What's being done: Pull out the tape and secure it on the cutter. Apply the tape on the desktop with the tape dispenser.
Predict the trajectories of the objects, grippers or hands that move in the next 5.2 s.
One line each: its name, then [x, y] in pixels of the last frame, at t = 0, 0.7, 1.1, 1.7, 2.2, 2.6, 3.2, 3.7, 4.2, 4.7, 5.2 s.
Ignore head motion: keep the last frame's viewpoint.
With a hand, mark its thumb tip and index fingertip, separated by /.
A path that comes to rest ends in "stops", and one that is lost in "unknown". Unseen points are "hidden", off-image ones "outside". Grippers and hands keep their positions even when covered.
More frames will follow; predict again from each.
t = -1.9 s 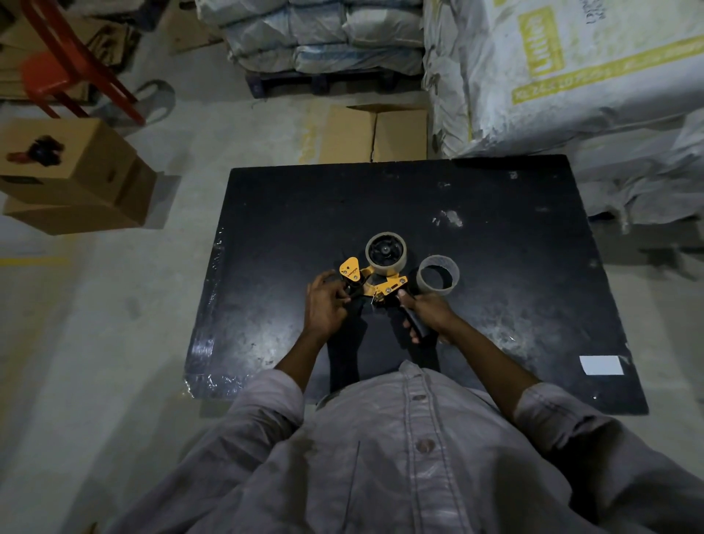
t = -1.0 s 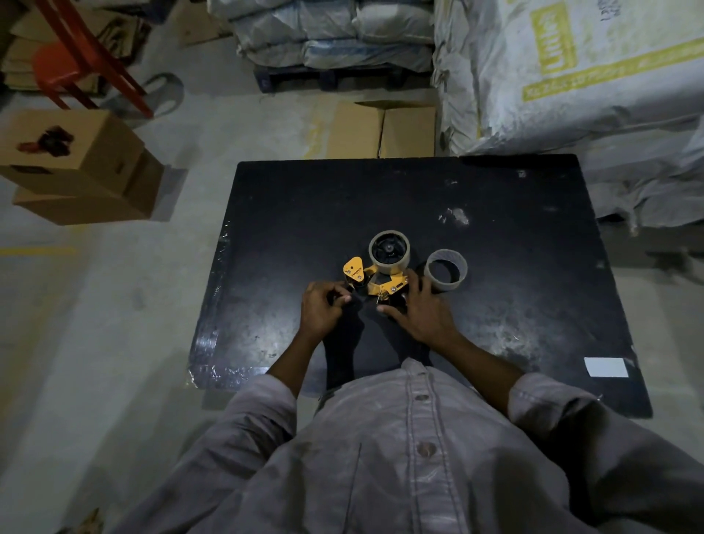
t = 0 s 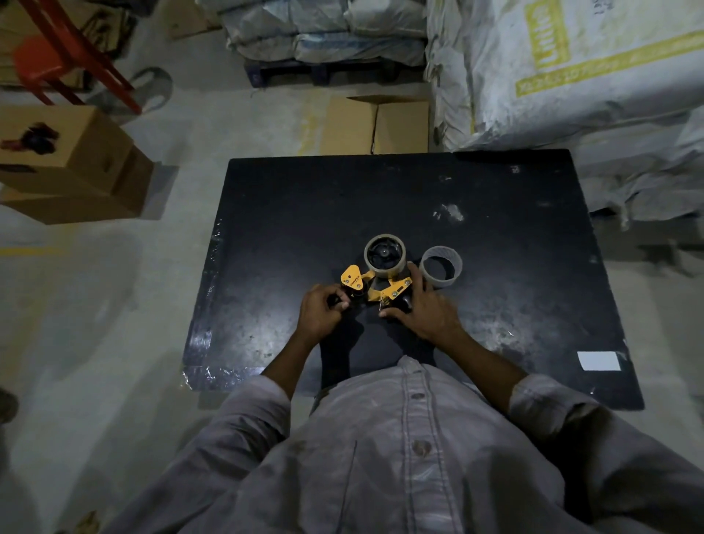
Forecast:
yellow tape dispenser with tape roll: [383, 282] [382, 289] [383, 289] [385, 289] [387, 290] [387, 293] [385, 297] [406, 285] [405, 283] [376, 303] [360, 307]
strip of clear tape: hidden hidden hidden hidden hidden hidden [359, 317] [345, 315] [332, 284] [334, 264] [337, 269]
left hand: [344, 305]/[346, 301] [342, 311]/[344, 308] [332, 304]/[337, 297] [346, 298]/[356, 318] [349, 310]/[353, 314] [346, 316]/[350, 318] [342, 323]/[342, 321] [308, 313]/[304, 316] [310, 277]/[312, 281] [327, 259]/[315, 268] [335, 262]/[314, 267]
right hand: [377, 303]/[412, 258] [375, 303]/[419, 276] [383, 315]/[410, 284] [401, 280]/[409, 302] [410, 279]/[403, 320] [404, 282]/[397, 326] [404, 286]/[407, 329] [424, 274]/[425, 317] [428, 277]/[424, 318] [393, 323]/[400, 346] [372, 326]/[372, 348]

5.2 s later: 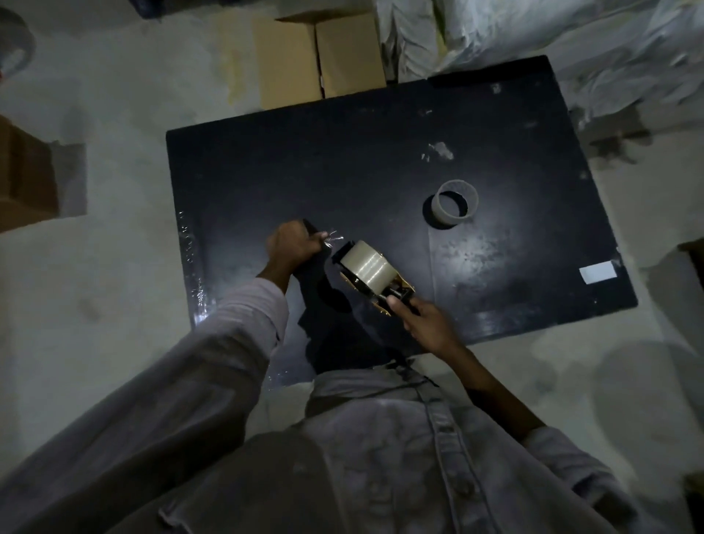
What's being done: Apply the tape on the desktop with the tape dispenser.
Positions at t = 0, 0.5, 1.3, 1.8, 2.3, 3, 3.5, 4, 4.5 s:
yellow tape dispenser with tape roll: [374, 276] [375, 276] [475, 375] [477, 377] [482, 391] [485, 389] [513, 383] [544, 377] [490, 314]
strip of clear tape: [333, 239] [328, 242] [375, 281] [380, 284] [388, 290] stops
left hand: [326, 230]/[307, 241] [323, 290]/[329, 249] [354, 318]/[377, 277] [373, 332]/[393, 294] [376, 332]/[394, 294] [377, 345]/[398, 307] [378, 344]/[400, 308] [391, 345]/[408, 310] [382, 311]/[389, 271]
right hand: [391, 292]/[396, 314] [391, 290]/[393, 312] [499, 395]/[497, 412] [501, 397]/[506, 423] [507, 411]/[505, 439] [516, 409]/[507, 431] unknown

